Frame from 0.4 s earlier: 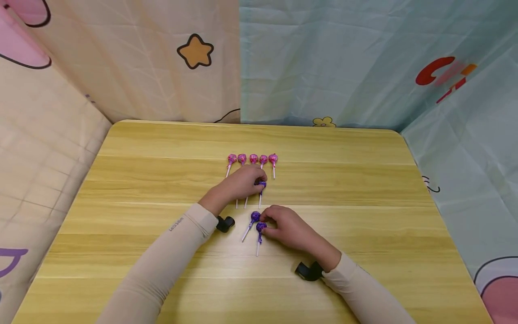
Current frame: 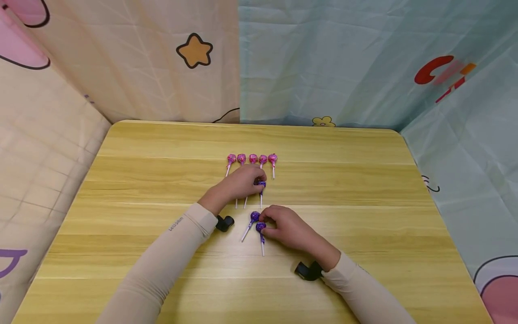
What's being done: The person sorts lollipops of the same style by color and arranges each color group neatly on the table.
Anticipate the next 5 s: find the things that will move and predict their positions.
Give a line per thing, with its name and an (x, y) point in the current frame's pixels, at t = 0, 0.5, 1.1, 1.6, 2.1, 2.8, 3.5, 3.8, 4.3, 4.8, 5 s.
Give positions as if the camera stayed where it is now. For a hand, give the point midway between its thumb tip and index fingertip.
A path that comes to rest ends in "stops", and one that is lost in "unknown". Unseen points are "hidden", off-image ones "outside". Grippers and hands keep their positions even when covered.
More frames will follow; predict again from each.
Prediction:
purple lollipop: (261, 237) (261, 237) (263, 235) (264, 231) (269, 221) (274, 205) (273, 196) stops
left hand: (262, 187) (264, 183) (260, 188) (254, 199) (255, 213) (255, 219) stops
right hand: (258, 229) (258, 229) (260, 226) (262, 222) (268, 212) (275, 196) (273, 187) stops

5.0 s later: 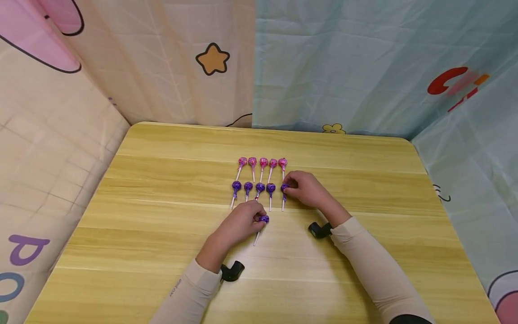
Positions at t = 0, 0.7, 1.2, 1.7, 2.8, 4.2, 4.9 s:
purple lollipop: (261, 228) (262, 227) (262, 227) (263, 227) (280, 215) (296, 194) (293, 193)
left hand: (264, 222) (264, 222) (264, 222) (265, 221) (282, 208) (298, 188) (295, 187)
right hand: (282, 188) (280, 188) (281, 188) (291, 188) (316, 201) (334, 215) (336, 214)

